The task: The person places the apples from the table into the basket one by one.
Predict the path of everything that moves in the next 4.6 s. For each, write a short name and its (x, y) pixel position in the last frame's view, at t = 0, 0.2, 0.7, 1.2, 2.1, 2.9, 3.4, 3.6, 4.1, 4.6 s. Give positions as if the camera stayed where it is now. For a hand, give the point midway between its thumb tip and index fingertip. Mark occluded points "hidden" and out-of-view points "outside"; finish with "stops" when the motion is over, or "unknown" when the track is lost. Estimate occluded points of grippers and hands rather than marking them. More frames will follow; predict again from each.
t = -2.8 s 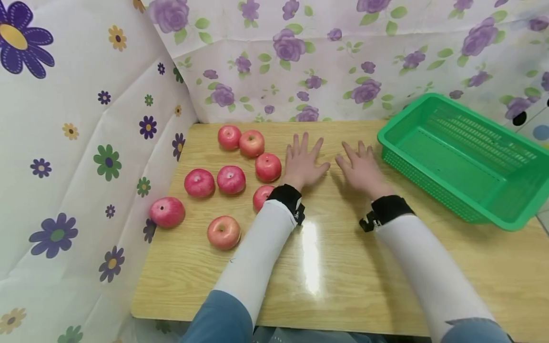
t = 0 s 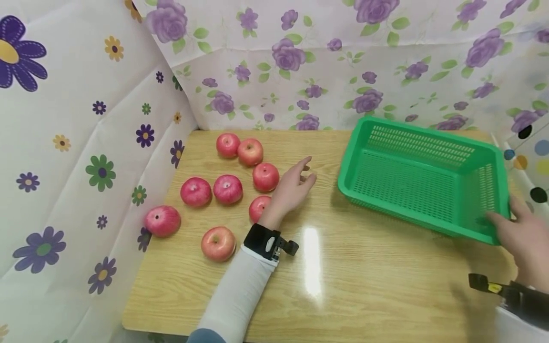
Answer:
green plastic basket: (422, 181) (410, 180) (380, 175) (367, 174) stops
left hand: (310, 165) (309, 165) (304, 168) (295, 170) (280, 165) (232, 214) (234, 231) (236, 235) (234, 239) (233, 240)
right hand: (493, 200) (482, 193) (450, 180) (433, 175) (428, 176) (435, 180) unknown

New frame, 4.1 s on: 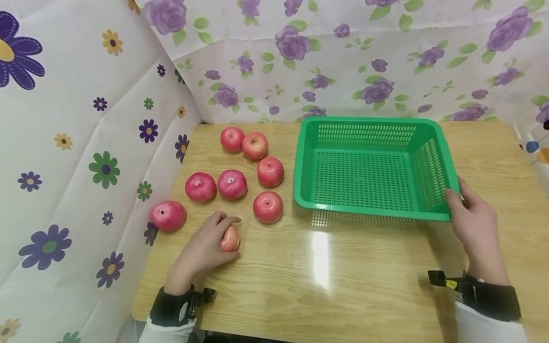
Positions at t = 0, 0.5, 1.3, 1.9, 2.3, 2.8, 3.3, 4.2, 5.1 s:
red-yellow apple: (227, 239) (227, 238) (232, 233) (260, 220) (293, 208) (338, 186) (389, 179) (413, 186) (416, 195)
left hand: (238, 235) (237, 236) (245, 229) (274, 218) (305, 208) (351, 191) (391, 186) (408, 193) (408, 200)

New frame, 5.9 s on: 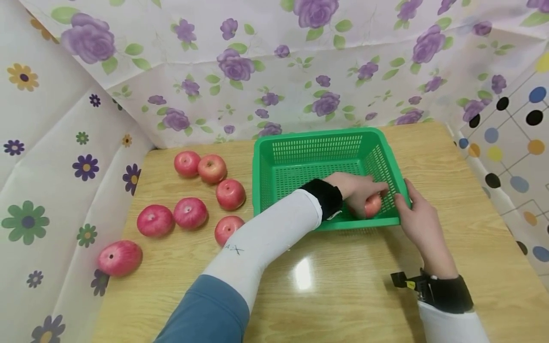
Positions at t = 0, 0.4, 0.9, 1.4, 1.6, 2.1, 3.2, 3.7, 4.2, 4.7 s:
left hand: (370, 205) (368, 203) (368, 201) (369, 195) (365, 189) (341, 174) (234, 201) (238, 224) (239, 231) (238, 230)

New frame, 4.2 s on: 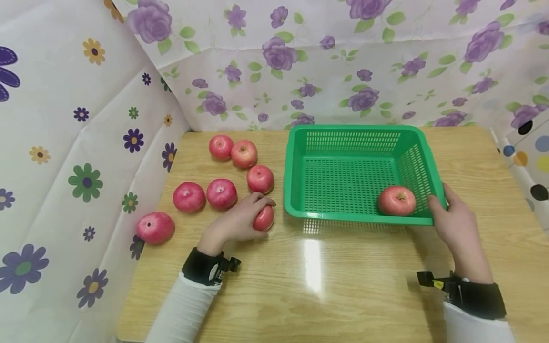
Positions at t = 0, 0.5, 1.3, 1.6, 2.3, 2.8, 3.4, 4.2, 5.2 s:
red apple: (261, 216) (261, 217) (262, 217) (261, 218) (260, 216) (260, 212) (265, 197) (312, 171) (361, 156)
left hand: (268, 217) (267, 217) (267, 217) (267, 217) (267, 217) (267, 212) (274, 197) (320, 172) (365, 159)

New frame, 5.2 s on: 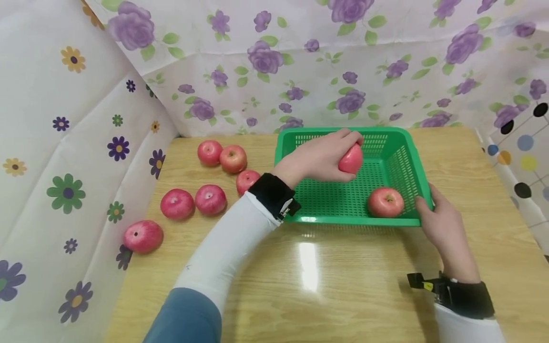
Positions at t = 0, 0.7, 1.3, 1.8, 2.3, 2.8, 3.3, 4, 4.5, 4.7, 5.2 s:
red apple: (347, 158) (364, 160) (364, 161) (372, 169) (380, 169) (386, 169) (385, 169) (385, 169) (385, 169) (385, 168) (379, 167)
left hand: (352, 161) (369, 168) (368, 167) (375, 173) (381, 171) (388, 170) (389, 167) (385, 165) (386, 164) (386, 164) (381, 163)

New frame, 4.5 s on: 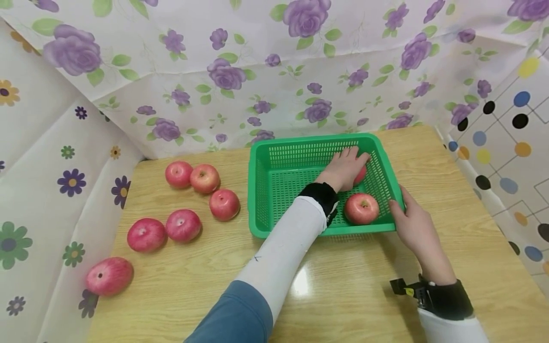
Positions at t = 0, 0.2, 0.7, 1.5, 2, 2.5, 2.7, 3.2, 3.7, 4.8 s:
left hand: (357, 169) (357, 169) (352, 169) (337, 166) (326, 168) (310, 165) (294, 160) (261, 158) (235, 163) (230, 196)

